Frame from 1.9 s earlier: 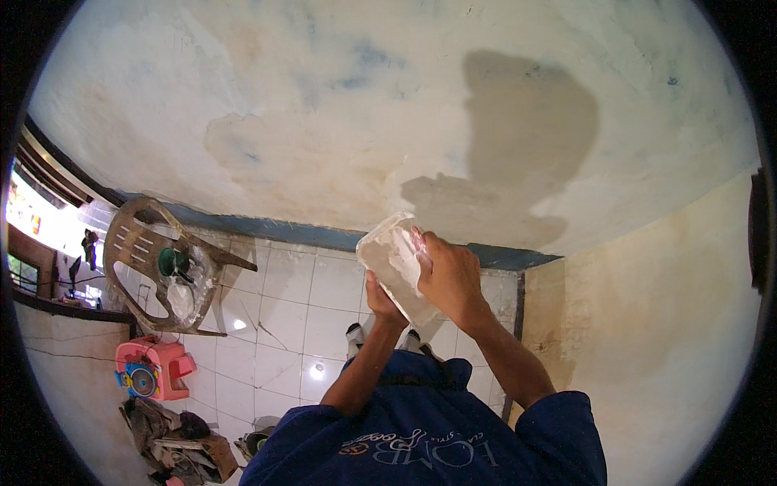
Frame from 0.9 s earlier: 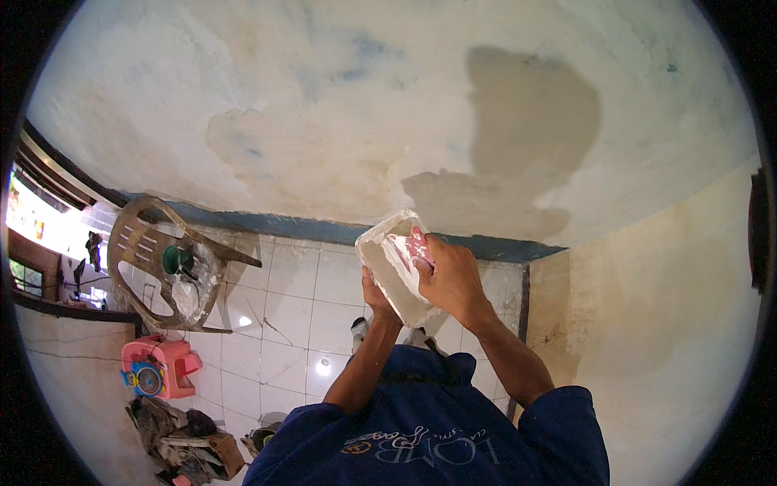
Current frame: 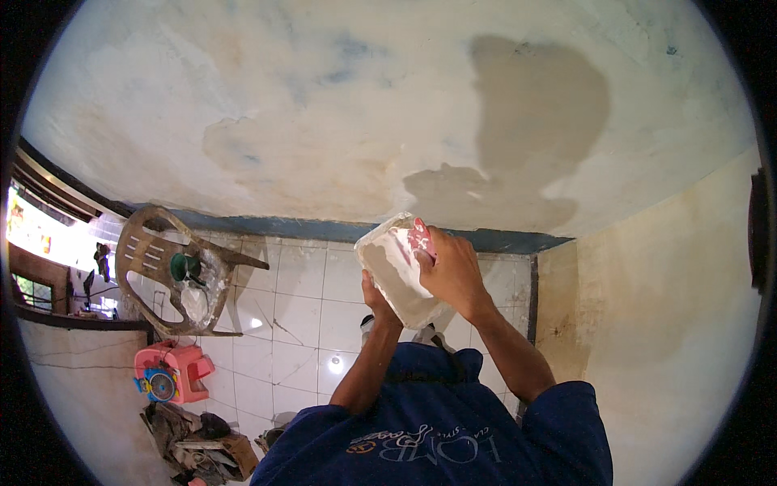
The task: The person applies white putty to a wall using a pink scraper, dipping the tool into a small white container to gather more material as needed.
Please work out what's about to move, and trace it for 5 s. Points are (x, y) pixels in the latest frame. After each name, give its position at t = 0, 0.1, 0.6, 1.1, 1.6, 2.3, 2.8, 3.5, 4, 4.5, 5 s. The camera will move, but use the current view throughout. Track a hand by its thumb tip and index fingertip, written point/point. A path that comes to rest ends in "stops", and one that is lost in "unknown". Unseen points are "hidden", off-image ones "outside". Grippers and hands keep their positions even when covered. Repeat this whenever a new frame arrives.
white putty container: (397, 269) (398, 266) (392, 266) (392, 268) (394, 267) (393, 263) (388, 260) (391, 257) (388, 262) (377, 262) (369, 263)
pink scraper: (414, 247) (396, 257) (398, 259) (403, 247) (393, 254) (415, 238) (408, 241) (391, 249) (392, 246) (381, 246) (370, 242)
left hand: (362, 269)/(385, 244) (360, 267)/(385, 243) (354, 267)/(380, 243) (355, 268)/(379, 243) (359, 268)/(382, 242) (353, 265)/(377, 242) (356, 264)/(380, 236) (359, 258)/(382, 232) (352, 261)/(376, 234) (342, 262)/(367, 238) (336, 260)/(359, 239)
right hand: (416, 257)/(421, 237) (410, 265)/(414, 246) (410, 269)/(410, 249) (408, 258)/(411, 240) (400, 265)/(404, 247) (420, 244)/(422, 232) (412, 255)/(414, 241) (400, 260)/(402, 243) (399, 254)/(403, 237) (385, 259)/(386, 235) (374, 258)/(377, 238)

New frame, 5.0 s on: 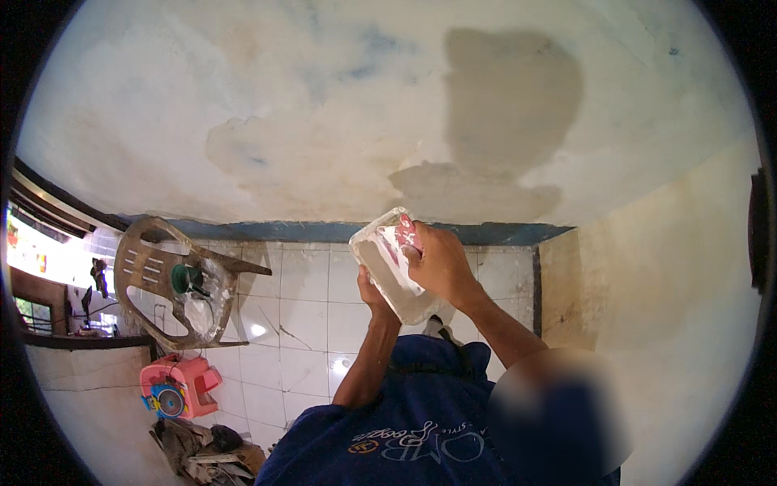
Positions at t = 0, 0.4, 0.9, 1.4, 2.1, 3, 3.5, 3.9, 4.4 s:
white putty container: (391, 265) (382, 260) (371, 259) (369, 258) (370, 259) (380, 262) (386, 263) (396, 264) (394, 266)
pink scraper: (397, 244) (381, 252) (372, 256) (375, 253) (373, 237) (394, 239) (398, 247) (435, 239) (433, 224)
left hand: (358, 264)/(378, 241) (349, 262)/(372, 238) (337, 261)/(362, 238) (332, 258)/(359, 234) (336, 258)/(361, 237) (347, 262)/(370, 236) (351, 265)/(373, 241) (355, 265)/(377, 238) (356, 272)/(372, 241)
right hand: (402, 260)/(403, 239) (395, 260)/(398, 243) (388, 264)/(388, 242) (386, 259)/(391, 237) (377, 253)/(383, 240) (400, 248)/(406, 233) (407, 257)/(409, 236) (444, 235)/(447, 220) (449, 218)/(448, 205)

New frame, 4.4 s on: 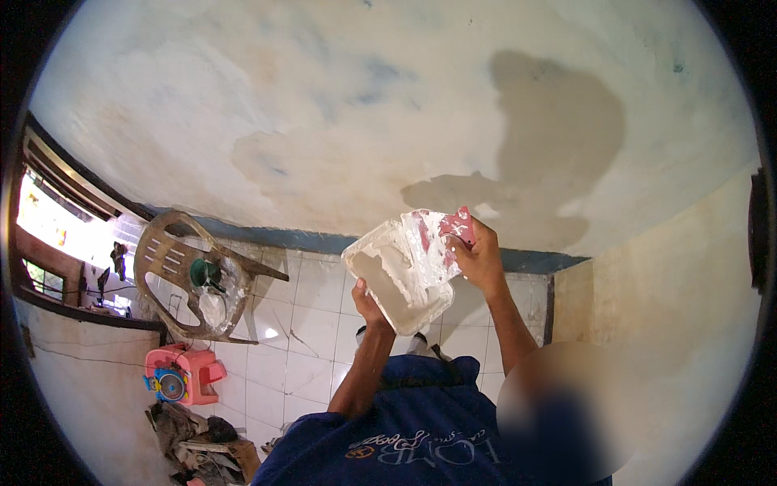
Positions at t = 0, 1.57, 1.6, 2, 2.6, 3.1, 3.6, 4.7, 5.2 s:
white putty container: (395, 278) (337, 241) (337, 240) (359, 246) (381, 255) (379, 255) (370, 257) (377, 258) (391, 256)
pink scraper: (433, 242) (444, 253) (446, 252) (444, 184) (378, 188) (374, 199) (378, 223) (389, 253) (410, 262)
left hand: (358, 279)/(379, 254) (282, 230)/(322, 207) (282, 230)/(322, 208) (309, 236)/(347, 217) (343, 247)/(375, 232) (348, 251)/(375, 234) (341, 262)/(367, 234) (350, 257)/(377, 235) (358, 250)/(389, 234)
right hand: (449, 237)/(448, 225) (460, 287)/(446, 265) (463, 284)/(451, 262) (466, 187)/(470, 165) (400, 197)/(396, 181) (394, 218)/(395, 201) (395, 236)/(395, 222) (395, 257)/(407, 252) (421, 262)/(418, 259)

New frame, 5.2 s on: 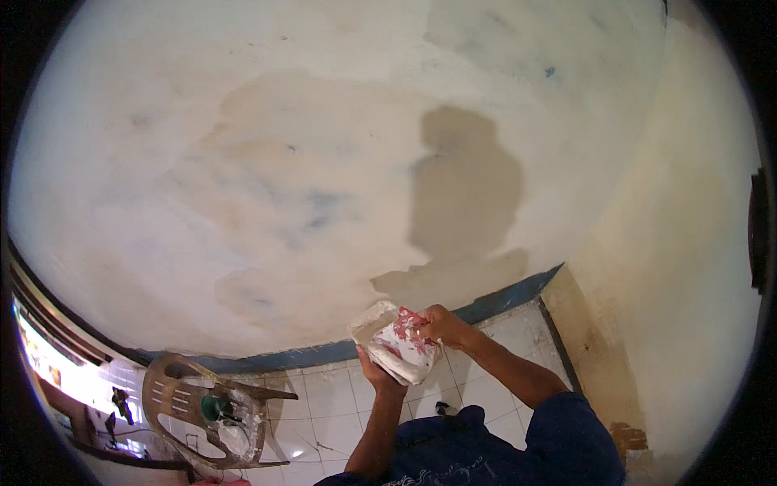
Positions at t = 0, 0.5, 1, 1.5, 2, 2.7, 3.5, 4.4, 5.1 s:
white putty container: (388, 341) (402, 333) (412, 330) (423, 328) (421, 322) (391, 343) stops
pink scraper: (407, 340) (432, 314) (423, 312) (436, 320) (443, 326) (542, 70) (540, 84) (561, 112) (487, 73)
left hand: (358, 346)/(380, 324) (363, 334)/(387, 310) (382, 323)/(405, 307) (391, 329)/(413, 308) (389, 327)/(409, 307) (356, 342)/(377, 321) (356, 345)/(376, 324) stops
right hand: (416, 336)/(413, 335) (449, 312)/(438, 308) (435, 317)/(432, 305) (444, 315)/(446, 312) (452, 316)/(446, 316) (556, 97)/(552, 85) (535, 95)/(539, 95) (557, 129)/(559, 124) (490, 106)/(488, 83)

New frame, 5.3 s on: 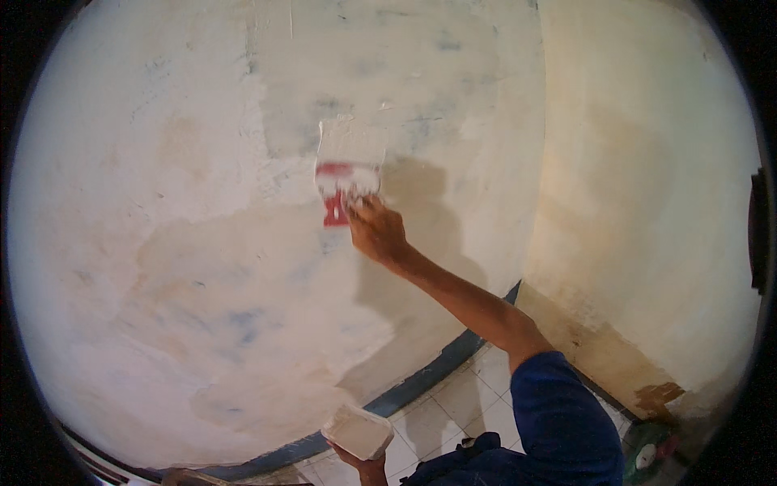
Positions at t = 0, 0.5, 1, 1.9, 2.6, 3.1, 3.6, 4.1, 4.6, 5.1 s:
pink scraper: (345, 190) (447, 147) (385, 145) (384, 187) (428, 138) (466, 146) (379, 170) (378, 201) (336, 168) (348, 208)
right hand: (369, 206)/(358, 192) (444, 162)/(444, 160) (386, 185)/(380, 168) (395, 198)/(388, 186) (425, 156)/(423, 156) (457, 165)/(456, 151) (392, 186)/(387, 174) (387, 206)/(381, 195) (353, 194)/(341, 174) (374, 222)/(367, 212)

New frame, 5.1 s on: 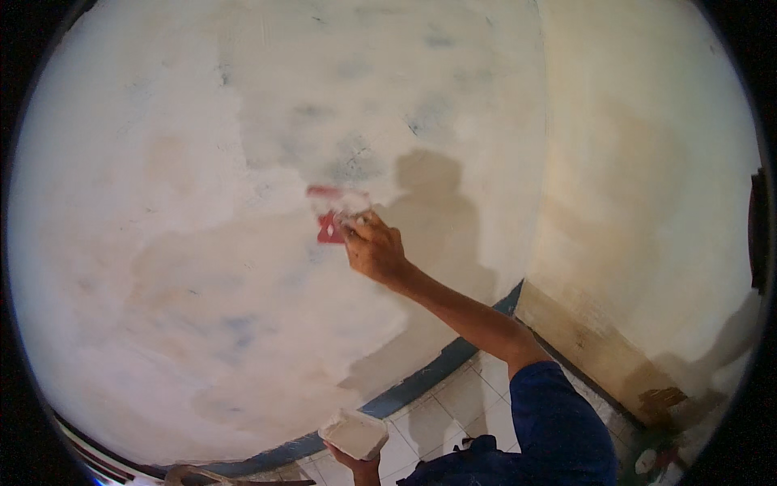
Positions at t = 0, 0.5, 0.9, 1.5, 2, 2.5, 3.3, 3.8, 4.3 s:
white putty container: (357, 436) (356, 438) (359, 434) (371, 429) (369, 427) (379, 425) (345, 446) (351, 450) (356, 446)
pink scraper: (335, 211) (365, 163) (437, 122) (432, 83) (411, 183) (437, 174) (206, 119) (442, 100) (415, 151)
right hand: (362, 225)/(354, 215) (377, 185)/(373, 176) (435, 152)/(431, 141) (452, 103)/(443, 87) (440, 192)/(425, 182) (454, 191)/(445, 179) (233, 145)/(217, 135) (455, 108)/(447, 95) (440, 167)/(428, 153)

